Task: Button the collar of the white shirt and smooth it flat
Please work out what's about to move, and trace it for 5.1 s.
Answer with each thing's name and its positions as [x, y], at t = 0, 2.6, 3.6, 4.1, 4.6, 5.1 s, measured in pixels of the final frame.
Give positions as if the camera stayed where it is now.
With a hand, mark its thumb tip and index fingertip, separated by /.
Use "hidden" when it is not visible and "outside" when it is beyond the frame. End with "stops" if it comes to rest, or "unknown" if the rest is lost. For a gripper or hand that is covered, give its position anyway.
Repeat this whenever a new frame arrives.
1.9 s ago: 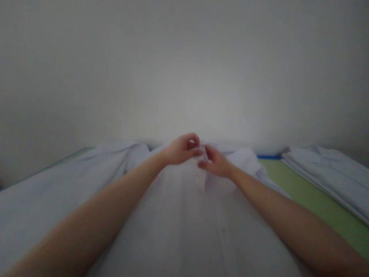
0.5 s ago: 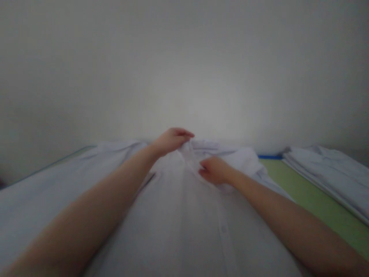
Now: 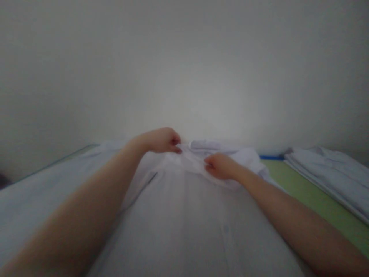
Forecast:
white long-sleeved button-up shirt: [204, 206] [205, 224] [208, 220] [211, 209] [208, 196] [208, 198]
left hand: [179, 153]/[177, 152] [102, 90]/[106, 80] [133, 90]/[127, 76] [229, 143]/[230, 127] [224, 148]/[222, 137] [230, 148]/[226, 143]
right hand: [208, 167]/[211, 171] [144, 147]/[152, 139] unknown

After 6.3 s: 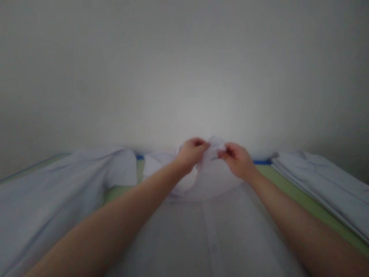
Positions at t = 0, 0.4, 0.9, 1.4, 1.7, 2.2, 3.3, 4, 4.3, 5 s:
left hand: [210, 144]/[207, 148] [212, 142]/[207, 146] [220, 153]/[216, 153] [217, 151]/[218, 149] [218, 153]/[219, 154] [219, 151]/[218, 150] [215, 152]/[217, 154] [213, 157]/[211, 163] [215, 159]/[217, 163] [218, 157]/[217, 159]
right hand: [218, 152]/[219, 156] [223, 149]/[228, 152] [221, 149]/[221, 153] [218, 150]/[217, 151] [216, 153]/[218, 154] [219, 151]/[220, 152] [220, 153]/[220, 153] [219, 156]/[219, 155] [217, 159]/[219, 156] [223, 157]/[224, 158]

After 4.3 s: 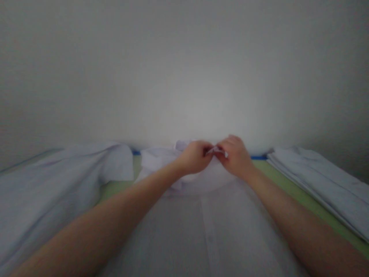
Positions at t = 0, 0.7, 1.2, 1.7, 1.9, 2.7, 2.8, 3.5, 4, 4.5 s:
left hand: [212, 154]/[214, 158] [215, 152]/[214, 154] [215, 150]/[209, 159] [215, 147]/[215, 148] [214, 148]/[217, 148] [209, 148]/[209, 146] [210, 145]/[209, 144] [212, 145]/[212, 148] [211, 145]/[210, 150] [210, 149]/[218, 145]
right hand: [214, 154]/[216, 151] [220, 152]/[221, 153] [220, 153]/[218, 153] [223, 153]/[220, 152] [222, 152]/[220, 151] [214, 148]/[213, 145] [215, 147]/[215, 140] [216, 146]/[217, 150] [216, 147]/[218, 136] [217, 147]/[219, 145]

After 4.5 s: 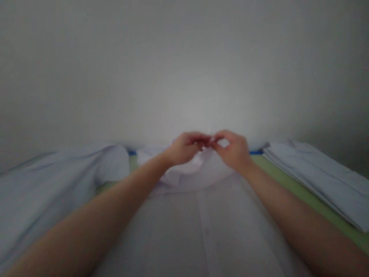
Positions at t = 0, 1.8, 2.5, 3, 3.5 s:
white long-sleeved button-up shirt: [190, 207] [186, 214] [190, 210] [188, 201] [186, 204]
right hand: [211, 144]/[213, 141] [126, 194]/[137, 166] [249, 153]/[243, 144] [235, 149]/[233, 143] [200, 152]/[200, 148]

